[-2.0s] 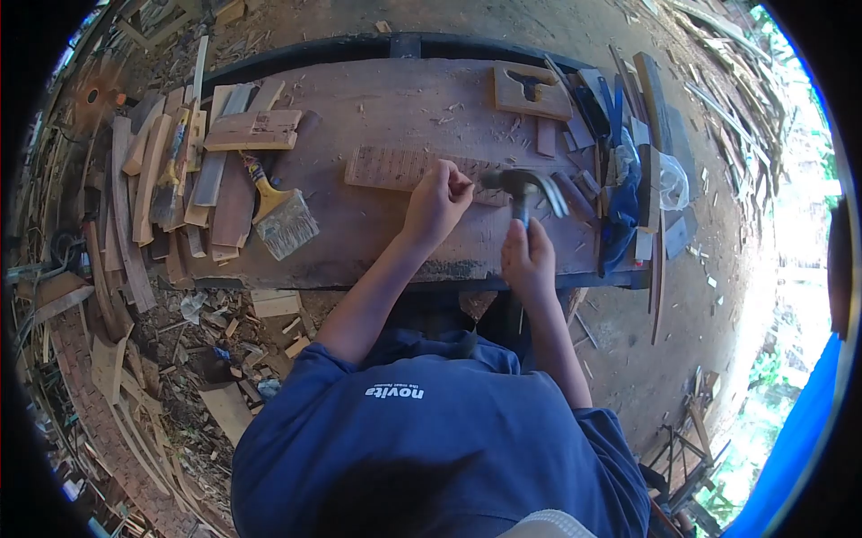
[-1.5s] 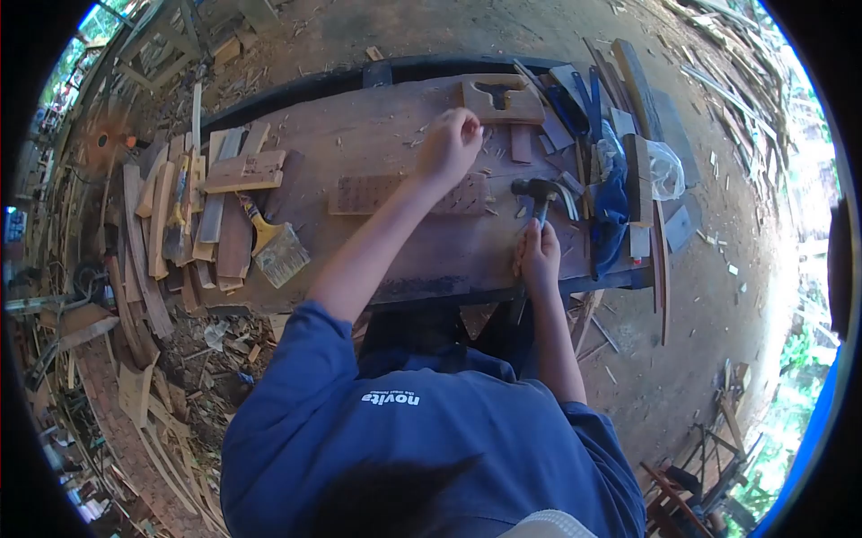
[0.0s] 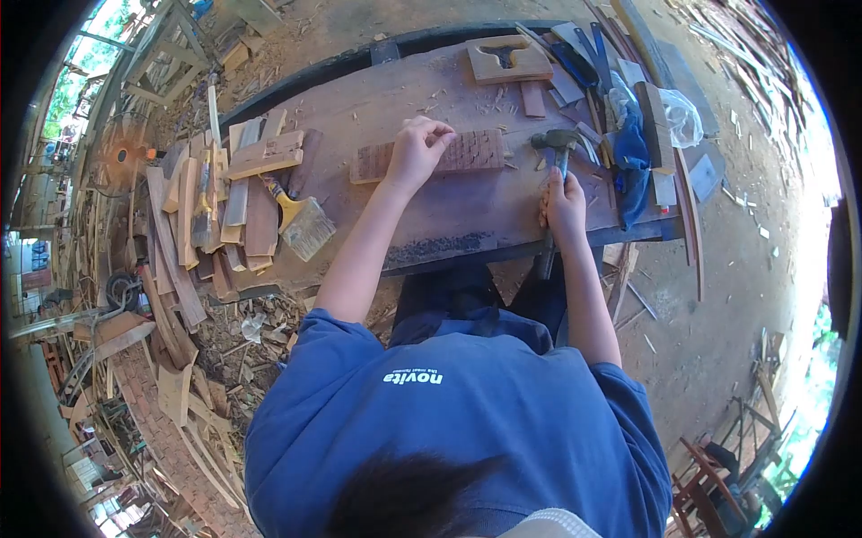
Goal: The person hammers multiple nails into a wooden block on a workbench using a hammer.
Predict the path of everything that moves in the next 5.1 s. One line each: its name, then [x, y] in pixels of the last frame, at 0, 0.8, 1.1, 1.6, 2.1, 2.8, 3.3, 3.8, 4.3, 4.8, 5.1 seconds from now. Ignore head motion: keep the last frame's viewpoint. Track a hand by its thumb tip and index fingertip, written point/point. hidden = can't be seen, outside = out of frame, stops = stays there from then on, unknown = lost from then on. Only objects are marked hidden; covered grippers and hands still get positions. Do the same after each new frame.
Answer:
claw hammer: [562, 167] [470, 133] [472, 132] [468, 133] [468, 139] [469, 138] [498, 137] [545, 162] stops
left hand: [452, 137]/[448, 133] [447, 139]/[441, 138] [447, 139]/[441, 139] [449, 140]/[441, 139] [445, 139]/[431, 142] [448, 140]/[426, 143] [448, 137]/[433, 134] [451, 139]/[450, 129] [467, 111]/[463, 104] [510, 67]/[502, 62] [503, 59]/[495, 53]
right hand: [553, 167]/[548, 181] [462, 144]/[477, 150] [463, 144]/[479, 146] [459, 148]/[475, 152] [461, 150]/[476, 153] [465, 148]/[478, 156] [491, 149]/[497, 164] [542, 168]/[538, 185] stops

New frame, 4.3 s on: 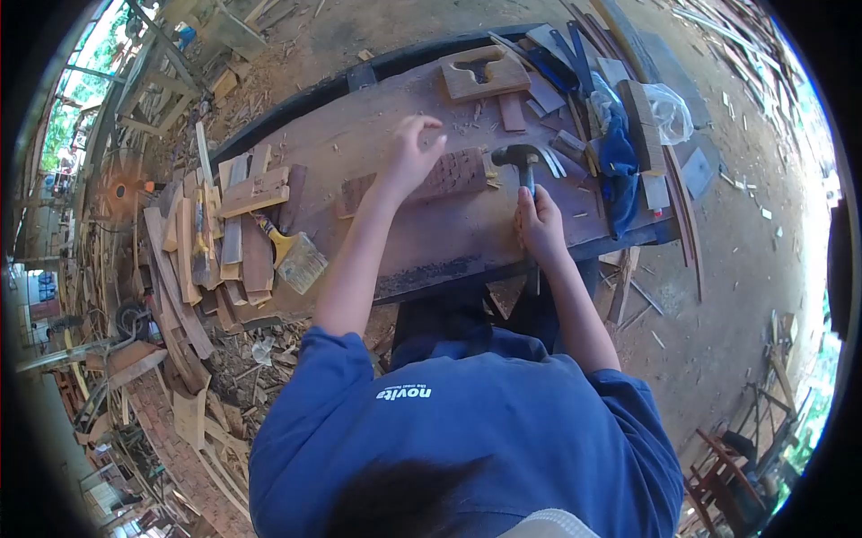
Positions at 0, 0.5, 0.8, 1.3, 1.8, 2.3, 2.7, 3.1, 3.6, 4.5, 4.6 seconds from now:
claw hammer: [527, 182] [530, 181] [532, 181] [528, 179] [528, 180] [526, 179] [526, 180] [527, 178] [455, 180] [453, 172] [463, 172]
left hand: [441, 136]/[438, 129] [485, 81]/[478, 77] [477, 74]/[468, 68] [428, 170]/[427, 166] [426, 164]/[412, 157] [430, 168]/[414, 163] [427, 167]/[411, 166] stops
right hand: [521, 189]/[521, 203] [524, 189]/[521, 205] [523, 190]/[521, 201] [520, 188]/[518, 204] [520, 189]/[519, 205] [518, 189]/[518, 204] [518, 188]/[518, 203] [519, 186]/[518, 202] [452, 192]/[463, 203] [448, 187]/[459, 200] [456, 188]/[464, 204]

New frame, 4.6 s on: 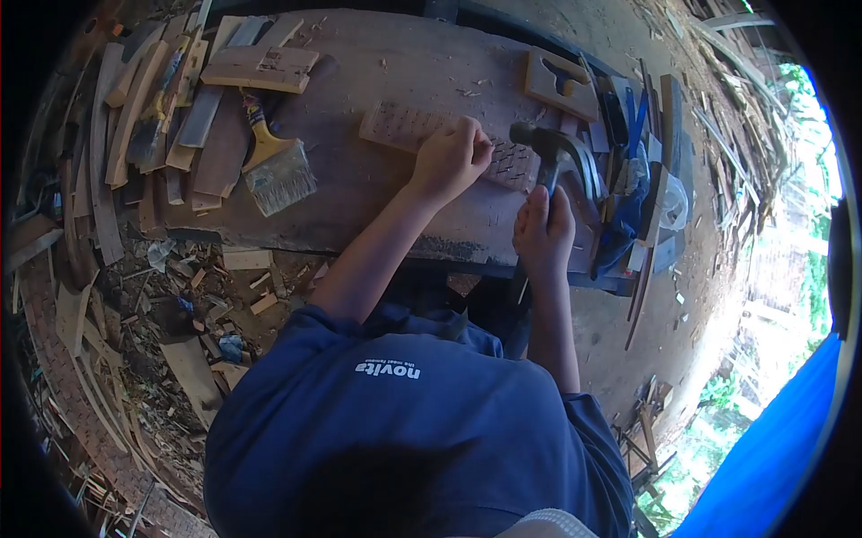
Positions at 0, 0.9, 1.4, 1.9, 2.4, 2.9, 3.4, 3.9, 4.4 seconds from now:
claw hammer: [547, 178] [576, 216] [574, 216] [577, 216] [578, 218] [575, 216] [576, 215] [546, 194] [520, 184]
small nail: hidden hidden [557, 66] [485, 153] [484, 157] [489, 154] [488, 154] [490, 158] [481, 159]
left hand: [489, 148]/[475, 135] [568, 85]/[561, 77] [553, 63]/[548, 60] [475, 153]/[479, 153] [480, 154]/[480, 154] [489, 157]/[484, 149] [487, 157]/[485, 151] [487, 152]/[483, 136] [482, 160]/[473, 141]
right hand: [535, 189]/[527, 204] [571, 222]/[559, 231] [568, 222]/[557, 230] [568, 223]/[556, 232] [570, 222]/[557, 232] [567, 220]/[554, 229] [568, 218]/[556, 229] [538, 203]/[533, 213] [513, 194]/[520, 203]

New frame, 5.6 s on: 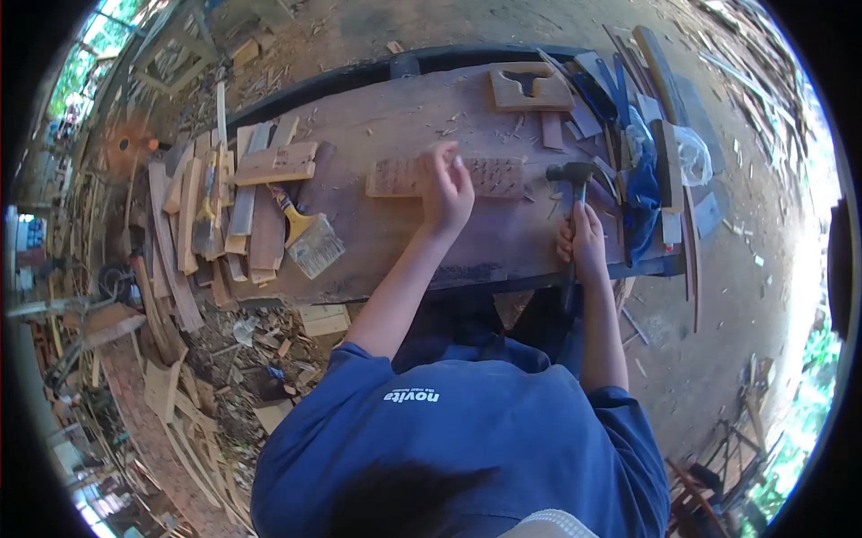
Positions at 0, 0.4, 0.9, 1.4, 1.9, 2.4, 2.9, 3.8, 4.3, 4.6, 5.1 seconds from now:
claw hammer: [579, 198] [592, 196] [592, 200] [592, 199] [596, 202] [596, 200] [593, 200] [580, 207] [512, 216] stops
small nail: hidden hidden hidden hidden [523, 70] [477, 172] [484, 185] [481, 189] stops
left hand: [458, 158]/[455, 147] [534, 81]/[532, 77] [524, 71]/[517, 70] [526, 60]/[525, 55] [523, 67]/[521, 68] [476, 174]/[470, 172] [481, 187]/[478, 182] [479, 193]/[476, 192] [476, 194]/[471, 191] stops
right hand: [579, 201]/[570, 216] [587, 201]/[576, 212] [587, 202]/[575, 210] [586, 202]/[577, 212] [588, 204]/[578, 212] [591, 202]/[581, 214] [587, 203]/[578, 212] [571, 214]/[567, 221] [505, 226]/[516, 227] stops

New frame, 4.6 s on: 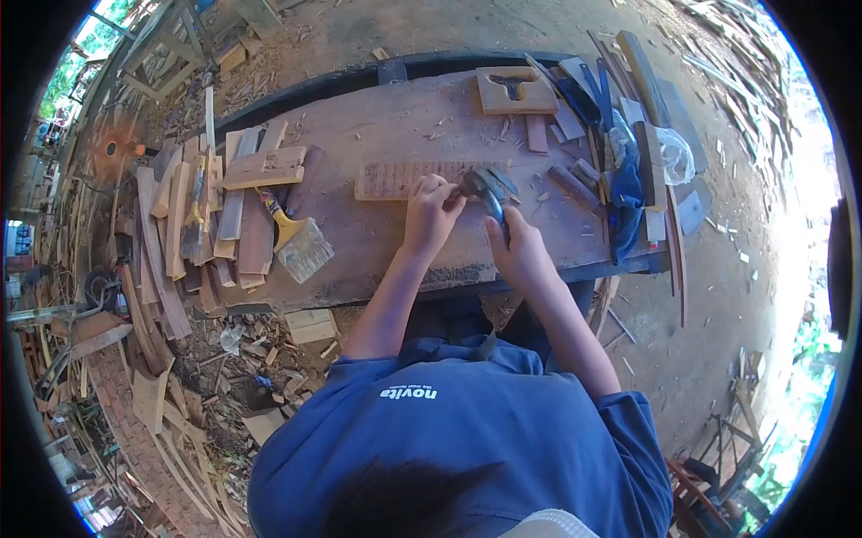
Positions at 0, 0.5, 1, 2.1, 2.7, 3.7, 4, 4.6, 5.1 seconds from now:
claw hammer: [496, 208] [497, 213] [565, 193] [570, 189] [568, 190] [481, 211] [490, 206] [479, 196] [482, 195]
left hand: [462, 196]/[456, 193] [461, 197]/[456, 193] [477, 154]/[466, 154] [449, 150]/[453, 144] [452, 187]/[448, 184] [449, 191]/[433, 186] stops
right hand: [488, 220]/[501, 223] [486, 225]/[499, 226] [559, 197]/[553, 209] [564, 193]/[556, 204] [564, 191]/[556, 205] [474, 223]/[485, 226] [478, 216]/[489, 217] [469, 212]/[484, 215] [471, 213]/[483, 217]

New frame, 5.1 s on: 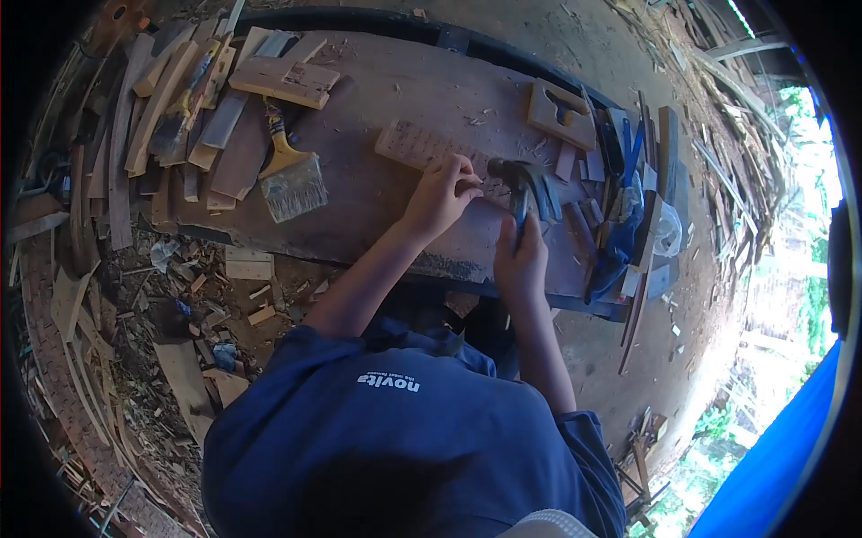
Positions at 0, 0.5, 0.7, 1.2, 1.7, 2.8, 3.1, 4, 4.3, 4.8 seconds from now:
claw hammer: [521, 206] [507, 211] [524, 205] [560, 227] [564, 230] [569, 234] [570, 232] [553, 189] [518, 179] [526, 170]
small nail: hidden hidden hidden hidden hidden [551, 93] [501, 143] [491, 157] stops
left hand: [480, 190]/[468, 171] [480, 189]/[467, 173] [481, 189]/[470, 172] [481, 189]/[475, 174] [546, 135]/[542, 133] [548, 96]/[548, 91] [499, 143]/[495, 139] [488, 158]/[486, 152] stops
right hand: [506, 218]/[511, 225] [499, 221]/[505, 226] [509, 221]/[515, 227] [549, 235]/[540, 244] [553, 233]/[549, 240] [553, 237]/[552, 238] [553, 234]/[553, 240] [551, 198]/[538, 216] [517, 188]/[513, 202] [516, 181]/[516, 196]

